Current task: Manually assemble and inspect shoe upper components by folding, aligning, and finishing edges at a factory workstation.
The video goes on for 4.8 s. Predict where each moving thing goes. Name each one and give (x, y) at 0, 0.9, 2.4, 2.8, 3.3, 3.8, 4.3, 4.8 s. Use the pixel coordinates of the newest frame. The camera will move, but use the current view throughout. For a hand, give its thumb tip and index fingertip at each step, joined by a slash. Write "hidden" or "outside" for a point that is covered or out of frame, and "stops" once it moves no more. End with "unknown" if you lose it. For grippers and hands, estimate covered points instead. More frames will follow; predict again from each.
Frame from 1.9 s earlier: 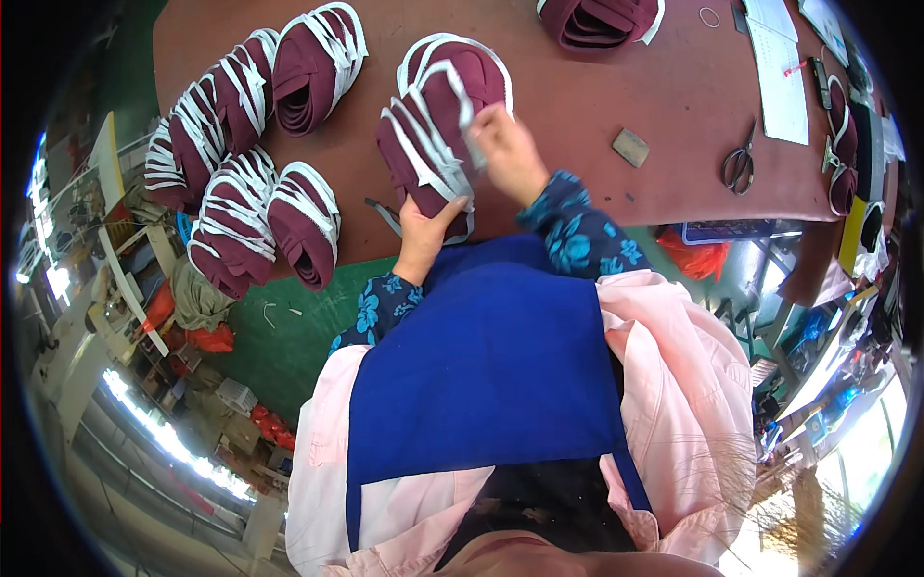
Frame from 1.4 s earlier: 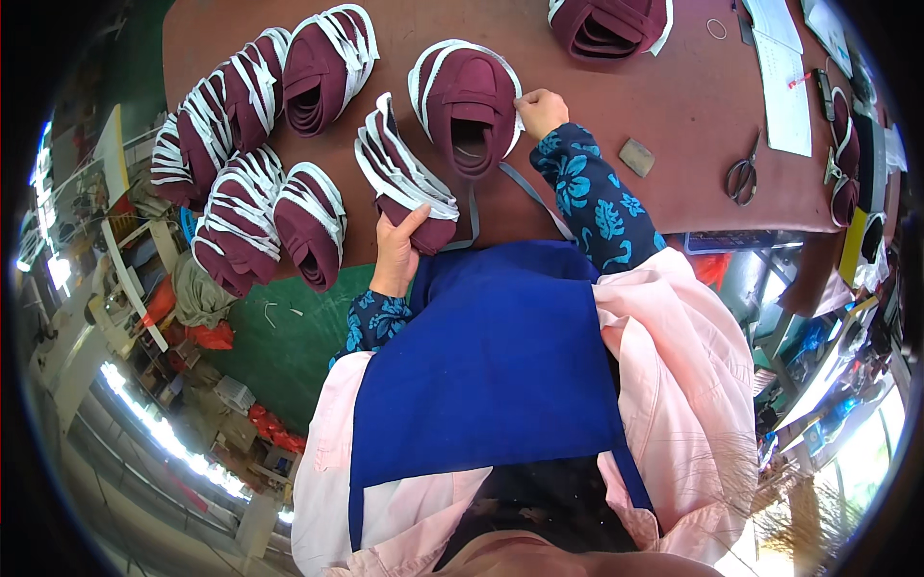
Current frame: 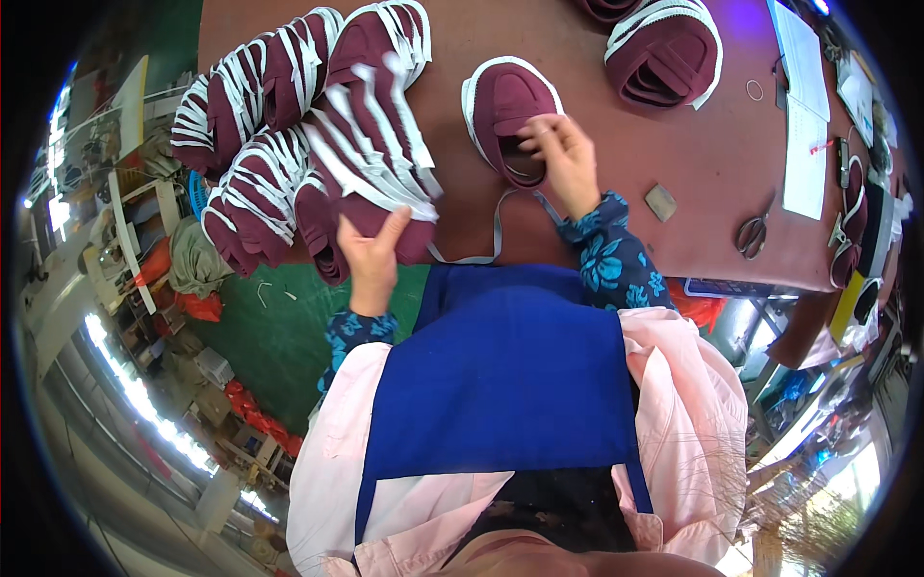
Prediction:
bunch of maroon shoe uppers: (375, 170) (362, 52) stops
small stack of maroon shoe uppers: (513, 118) (493, 146) (344, 94) (333, 98) stops
nested stack of maroon shoe uppers: (663, 55) (663, 55) (663, 55) (657, 35) (633, 26) (647, 103) (566, 182) (571, 186)
left hand: (407, 206)/(383, 184) (502, 198)/(493, 195) (355, 153)/(334, 163) (593, 121)/(599, 92) (647, 100)/(642, 67) (663, 168)/(647, 130) (583, 262)/(577, 243) (583, 262)/(581, 250)
right hand: (541, 125)/(532, 125) (547, 154)/(541, 155) (652, 116)/(678, 114) (679, 80)/(700, 59) outside (687, 98)/(652, 87) (641, 212)/(642, 204) (613, 114)/(610, 92)

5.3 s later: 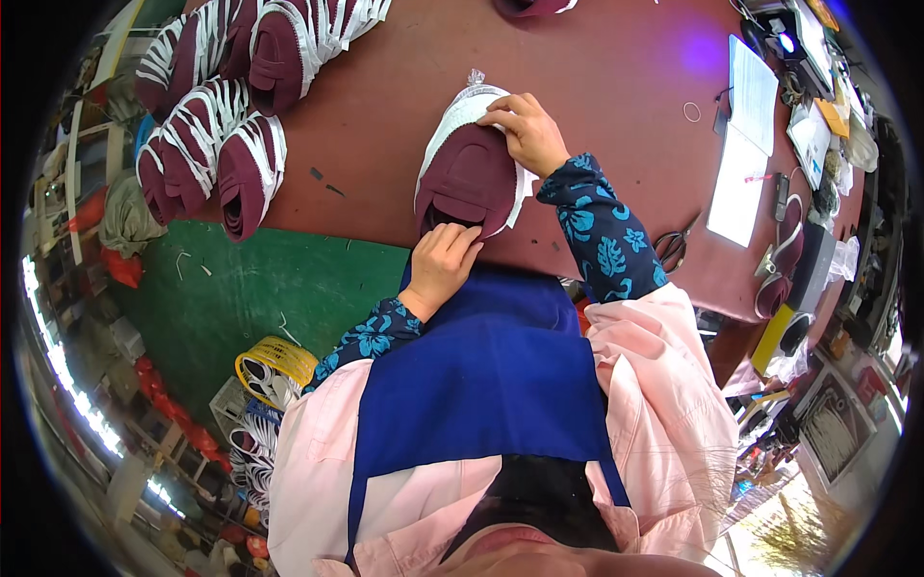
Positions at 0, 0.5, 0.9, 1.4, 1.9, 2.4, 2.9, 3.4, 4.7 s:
nested stack of maroon shoe uppers: (474, 167) (473, 165) (485, 150) stops
bunch of maroon shoe uppers: hidden hidden (436, 191) (443, 198) (424, 208) (401, 210) (351, 184) (320, 159) (241, 183)
left hand: (481, 243)/(480, 230) (478, 242)/(475, 235) (425, 257)/(424, 241) (464, 258)/(454, 251) (446, 262)/(436, 237) (416, 255)/(417, 233) (392, 229)/(362, 205) (329, 200)/(309, 195) (313, 196)/(309, 186)
right hand: (512, 124)/(489, 117) (536, 141)/(513, 126) (539, 149)/(541, 136) (493, 211)/(495, 210) (519, 191)/(521, 193) (525, 181)/(533, 181) (542, 182)/(545, 178) (528, 183)/(534, 182) (405, 210)/(395, 204)

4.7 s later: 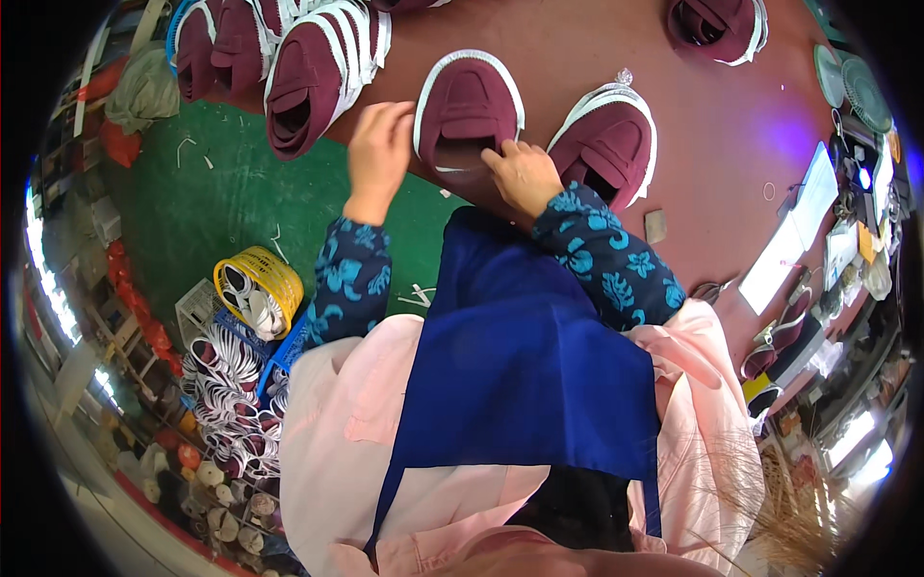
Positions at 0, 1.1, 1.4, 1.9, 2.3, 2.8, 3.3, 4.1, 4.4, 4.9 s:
single maroon shoe upper: (469, 113) (501, 155) (517, 169) (544, 182) (548, 185) (556, 185) (564, 185) (563, 190) (547, 189) (552, 187)
left hand: (411, 119)/(411, 105) (488, 186)/(432, 99) (501, 196)/(466, 107) (536, 210)/(499, 112) (544, 212)/(512, 108) (554, 215)/(519, 115) (564, 214)/(531, 109) (563, 219)/(540, 118) (539, 205)/(509, 112) (548, 206)/(513, 109)
right hand: (501, 171)/(492, 160) (507, 193)/(504, 170) (513, 209)/(510, 196) (550, 220)/(544, 187) (551, 214)/(548, 177) (559, 219)/(553, 191) (574, 214)/(564, 188) (556, 223)/(557, 217) (631, 211)/(621, 203) (658, 212)/(654, 211)

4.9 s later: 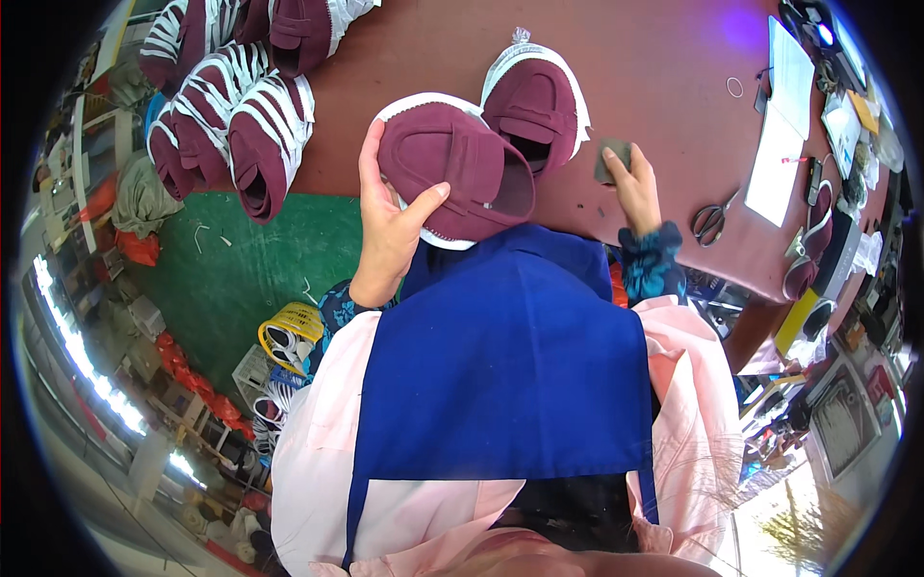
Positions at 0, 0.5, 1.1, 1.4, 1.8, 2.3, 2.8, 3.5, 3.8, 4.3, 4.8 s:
single maroon shoe upper: (452, 169) (462, 155) (470, 166) (475, 172) (479, 173) (485, 174) (476, 185) (480, 176) (486, 189) stops
small grey rubbing block: (612, 162) (502, 188) (518, 197) (521, 199) (529, 203) (527, 209) (523, 217) (524, 201) (529, 187) (533, 208) (522, 222)
left hand: (450, 187)/(393, 119) (474, 182)/(399, 127) unknown
right hand: (610, 151)/(610, 152) (489, 182)/(504, 184) (500, 194)/(513, 201) (509, 189)/(519, 200) (512, 196)/(516, 207) (516, 201)/(522, 209) (515, 203)/(527, 211) (513, 199)/(523, 207) (520, 176)/(530, 183) (523, 201)/(535, 209) (516, 213)/(528, 222)

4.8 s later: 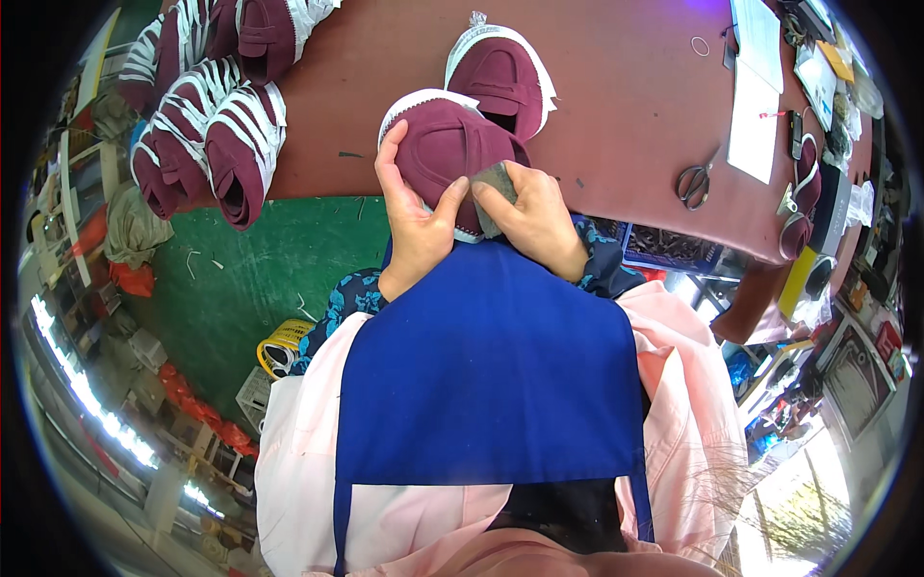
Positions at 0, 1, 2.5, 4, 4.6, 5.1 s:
single maroon shoe upper: (450, 159) hidden (467, 167) (478, 170) (477, 167) (475, 137)
small grey rubbing block: (492, 193) (499, 180) (535, 147) (517, 202) (516, 194) (598, 164)
right hand: (483, 182)/(498, 193) (487, 170)/(498, 181) (527, 131)/(532, 137) (505, 194)/(531, 190) (505, 187)/(530, 180) (618, 107)/(633, 101)

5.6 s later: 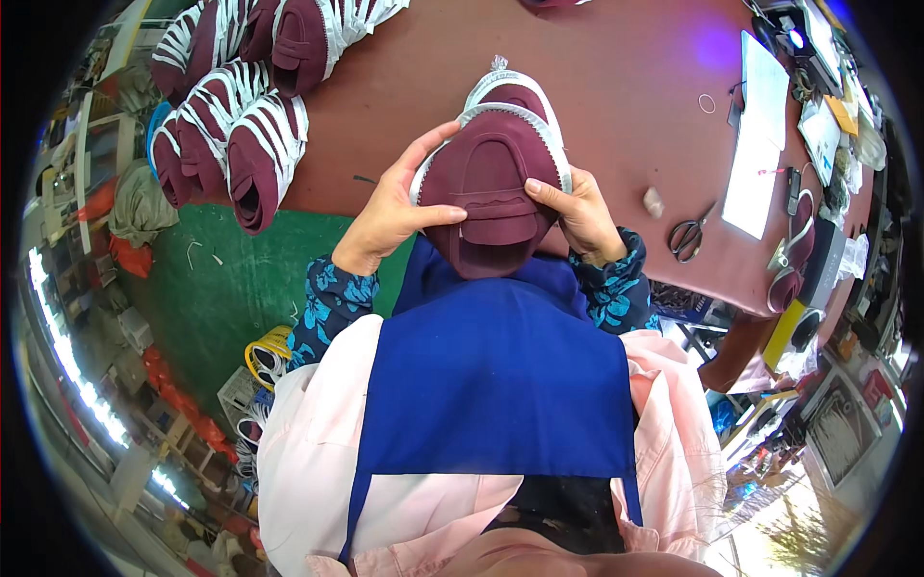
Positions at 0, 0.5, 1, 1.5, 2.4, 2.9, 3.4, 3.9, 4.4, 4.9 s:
nested stack of maroon shoe uppers: (511, 98) (511, 98) (511, 98) (511, 98) (511, 98) (511, 98) (496, 125) (350, 128) (362, 107) (362, 107)
single maroon shoe upper: (489, 188) (482, 188) (392, 142) (365, 127) (365, 127) (365, 127) (365, 127) hidden hidden hidden
left hand: (471, 217)/(463, 131) (465, 200)/(456, 138) (406, 190)/(396, 184) (506, 203)/(494, 196) (496, 207)/(489, 193) (439, 199)/(437, 185) (492, 189)/(478, 171) (369, 174)/(344, 169) (561, 25)/outside outside
right hand: (531, 186)/(521, 163) (520, 176)/(511, 162) (477, 162)/(476, 153) (536, 169)/(532, 169) (553, 153)/(560, 155) (557, 152)/(559, 149) (552, 158)/(551, 151) (549, 163)/(546, 160) outside/(616, 2) outside

